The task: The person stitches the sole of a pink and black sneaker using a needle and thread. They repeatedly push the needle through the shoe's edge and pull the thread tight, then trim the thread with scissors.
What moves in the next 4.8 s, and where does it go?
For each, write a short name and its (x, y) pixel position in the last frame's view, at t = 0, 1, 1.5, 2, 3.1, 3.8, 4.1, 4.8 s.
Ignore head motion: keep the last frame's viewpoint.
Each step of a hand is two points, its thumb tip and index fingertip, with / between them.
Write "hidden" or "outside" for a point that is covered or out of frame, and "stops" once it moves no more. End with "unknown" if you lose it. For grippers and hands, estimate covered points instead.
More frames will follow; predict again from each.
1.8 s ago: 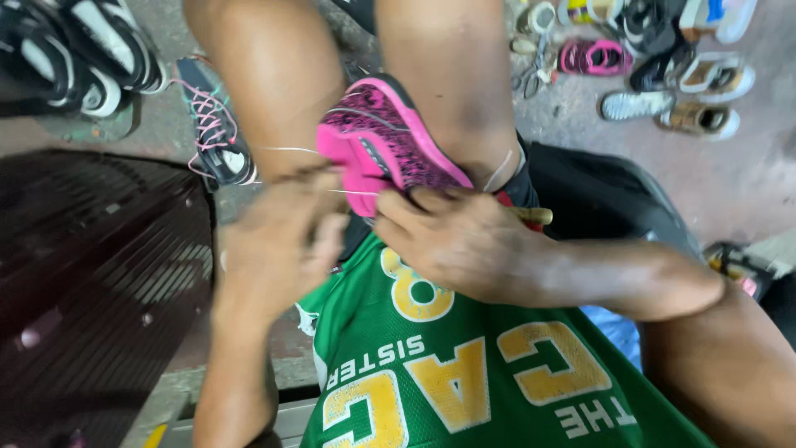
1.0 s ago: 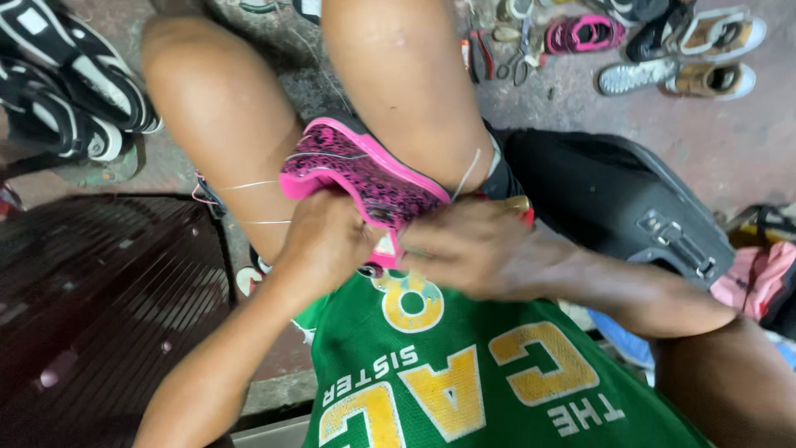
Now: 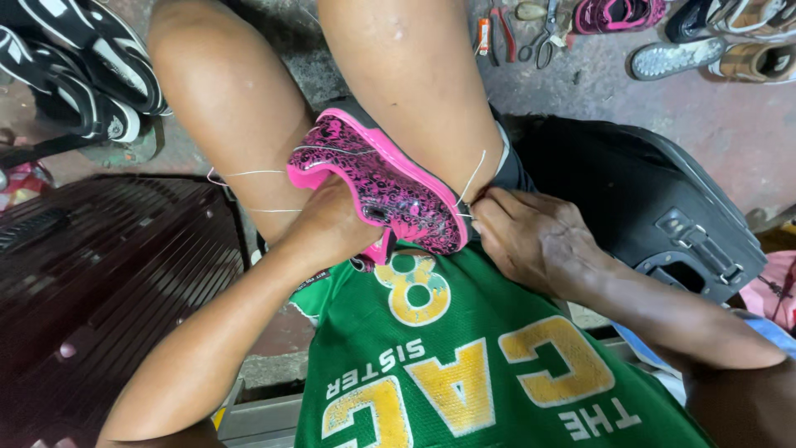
pink and black sneaker: (379, 184) (382, 177) (365, 170) (365, 170) (368, 170) (371, 167) (363, 166) (363, 162)
wooden-handled stitching awl: (475, 219) (521, 211) (514, 210) (517, 210) (493, 176) (479, 170) (517, 218) (473, 198)
white stitching thread: (261, 209) (286, 212) (309, 212) stops
left hand: (388, 206)/(394, 195) (395, 230)/(385, 219) (459, 223)/(455, 211) (450, 235)/(464, 186) (487, 254)/(484, 162) (479, 248)/(464, 155) (467, 243)/(450, 165) (477, 267)/(450, 153)
right hand: (481, 228)/(477, 212) (495, 220)/(551, 205) (489, 224)/(548, 210) (484, 221)/(485, 210) (474, 177)/(479, 163) (470, 201)/(467, 190) (489, 233)/(490, 225) (450, 203)/(448, 188)

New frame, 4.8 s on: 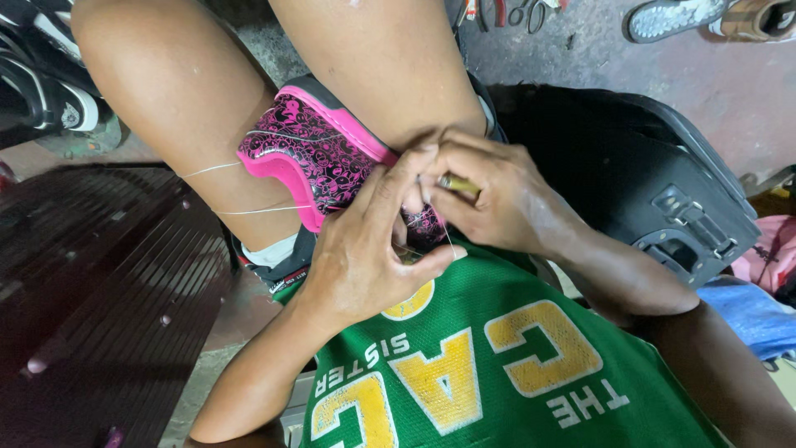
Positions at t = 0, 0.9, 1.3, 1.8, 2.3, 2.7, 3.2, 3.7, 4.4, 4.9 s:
pink and black sneaker: (326, 152) (333, 159) (331, 159) (337, 166) (338, 167) (341, 168) (336, 166) (339, 167) (329, 156) (349, 158)
wooden-handled stitching awl: (453, 183) (472, 234) (471, 225) (471, 219) (467, 214) (458, 208) (443, 200) (489, 176) (453, 197) (473, 185)
white stitching thread: (261, 210) (266, 208) (265, 205) (293, 222) (284, 206) (216, 183) (220, 180) (197, 167) (194, 160) (198, 156)
left hand: (457, 259)/(422, 139) (456, 244)/(437, 157) (403, 241)/(418, 205) (259, 240)/(218, 284) (229, 228)/(234, 214) (327, 220)/(313, 194) (325, 217)/(309, 208) (306, 220)/(310, 210) (323, 210)/(303, 208) (137, 198)/(128, 171)
right hand: (426, 192)/(423, 175) (469, 258)/(450, 191) (435, 248)/(433, 185) (423, 248)/(431, 184) (425, 253)/(437, 175) (530, 211)/(508, 149) (424, 217)/(438, 208) (476, 191)/(470, 183) (430, 206)/(441, 202) (453, 193)/(456, 192)

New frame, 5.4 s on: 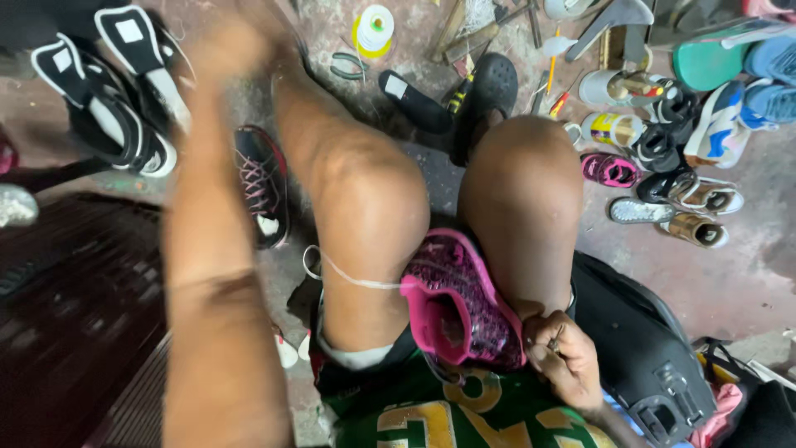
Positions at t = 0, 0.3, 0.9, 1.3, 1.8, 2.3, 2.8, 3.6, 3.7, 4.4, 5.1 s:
pink and black sneaker: (460, 302) (458, 299) (477, 324) (481, 315) (452, 204) (499, 200) (518, 212) (481, 253) (481, 255) (496, 264) (495, 265)
wooden-handled stitching awl: (553, 341) (550, 342) (589, 234) hidden hidden hidden hidden hidden hidden hidden hidden
large metal scissors: (554, 189) (554, 189) (554, 189) (554, 189) (567, 172) (559, 171) (545, 195) (533, 290) (532, 290) (522, 277) (597, 189)
white stitching thread: (354, 279) (354, 279) (354, 279) (354, 279) (354, 279) (354, 279) (354, 279) (359, 250) (363, 255) (390, 281) (438, 252)
left hand: (329, 33)/(344, 47) (319, 57)/(344, 69) (436, 337)/(424, 323) (485, 353)/(483, 342) (460, 245)/(449, 249) (504, 233)/(483, 212) (568, 311)/(578, 294) (544, 310)/(542, 297) (545, 311)/(543, 298) (551, 314)/(554, 314) (484, 306)/(481, 251)
right hand: (538, 345)/(541, 350) (536, 347)/(537, 350) (626, 186)/(609, 179) (597, 153)/(598, 158) (585, 154)/(611, 148) (556, 163)/(569, 172) (556, 191)/(559, 203) (573, 393)/(603, 379) (569, 391)/(601, 377) (583, 383)/(607, 374) (620, 323)/(610, 300)

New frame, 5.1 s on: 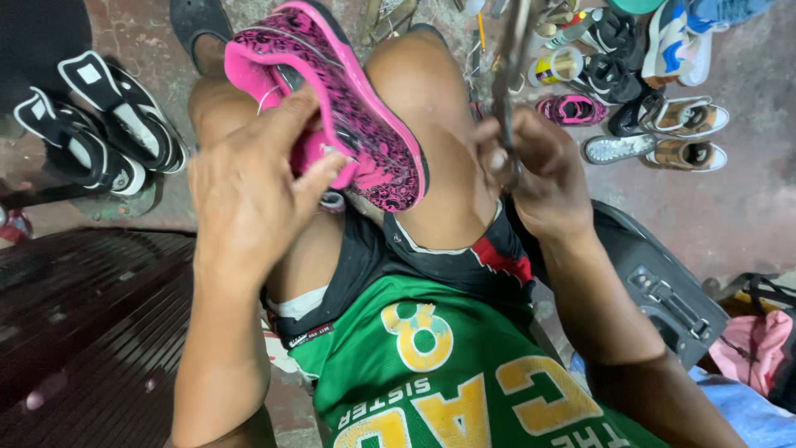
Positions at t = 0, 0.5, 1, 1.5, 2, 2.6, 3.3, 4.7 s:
pink and black sneaker: (336, 109) (363, 173) (390, 225) (392, 238) (394, 239) (380, 243) (382, 252) (391, 255)
large metal scissors: (505, 87) (447, 115) (475, 181) (485, 214) (493, 227) (574, 295) (471, 262) (448, 271)
white stitching thread: (267, 97) (258, 222) (335, 275) (328, 265) (283, 239) (277, 265) (281, 280) (300, 276)
left hand: (346, 159)/(313, 95) (379, 251)/(362, 202) (330, 293)/(322, 284) (338, 281)/(330, 259) (391, 289)/(342, 285) (388, 304)/(342, 291) (396, 315)/(351, 307) (401, 316)/(353, 327)
right hand: (490, 156)/(484, 143) (413, 203)/(430, 179) (422, 248)/(444, 240) (430, 272)/(441, 257) (444, 276)/(450, 256) (616, 368)/(622, 320) (526, 336)/(521, 319) (499, 350)/(498, 346)

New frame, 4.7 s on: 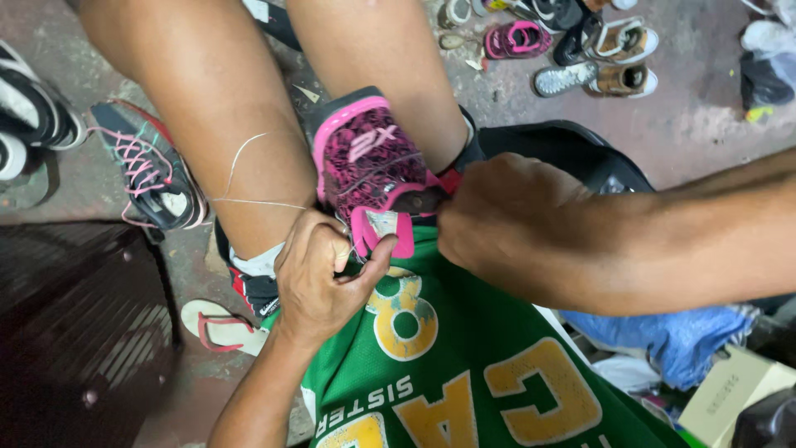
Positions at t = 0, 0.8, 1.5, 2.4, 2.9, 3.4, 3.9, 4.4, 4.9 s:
pink and black sneaker: (371, 168) (344, 128) (299, 67) outside outside outside outside outside outside
large metal scissors: (425, 202) (544, 150) hidden outside outside outside hidden hidden hidden
white stitching thread: (264, 202) (236, 172) (30, 110) (30, 110) (30, 110) (54, 75) (92, 20) (89, 23) (82, 29)
left hand: (391, 241)/(340, 257) (409, 231)/(354, 200) (305, 123)/(312, 132) outside outside outside outside (182, 32)/outside (418, 145)/(377, 54)
right hand: (510, 250)/(506, 250) (632, 192)/(634, 139) (446, 23)/(462, 22) outside outside outside outside outside (384, 8)/(353, 8)

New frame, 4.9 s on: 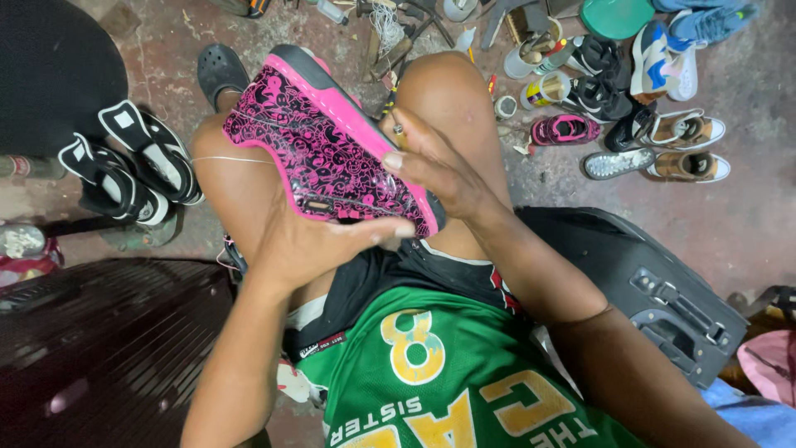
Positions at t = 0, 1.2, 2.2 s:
pink and black sneaker: (333, 147) (325, 161) (326, 141)
wooden-handled stitching awl: (398, 129) (436, 206) (417, 191)
left hand: (404, 238)/(381, 181) (392, 222)/(362, 191) (398, 203)/(371, 178)
right hand: (391, 152)/(379, 145) (456, 213)/(421, 196) (429, 196)/(428, 189)

